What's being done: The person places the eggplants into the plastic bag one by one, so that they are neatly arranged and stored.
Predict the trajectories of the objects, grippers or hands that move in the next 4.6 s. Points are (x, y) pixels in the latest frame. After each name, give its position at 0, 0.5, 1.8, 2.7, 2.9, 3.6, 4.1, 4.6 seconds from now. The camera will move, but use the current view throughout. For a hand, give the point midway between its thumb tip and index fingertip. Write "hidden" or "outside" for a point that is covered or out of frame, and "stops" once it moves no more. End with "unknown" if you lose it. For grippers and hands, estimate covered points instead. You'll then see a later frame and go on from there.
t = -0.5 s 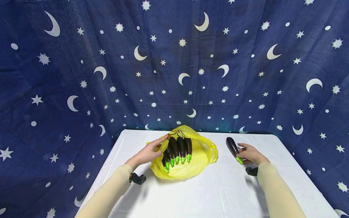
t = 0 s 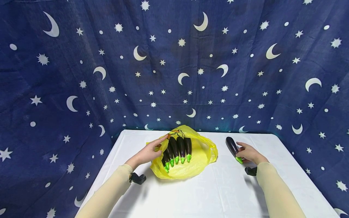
purple eggplant with green stem: (233, 149) (233, 148) (223, 140) (212, 141) (210, 142) (204, 149) (200, 154) (197, 155)
right hand: (239, 150) (239, 149) (227, 143) (218, 144) (216, 145) (210, 151) (206, 156) (202, 157)

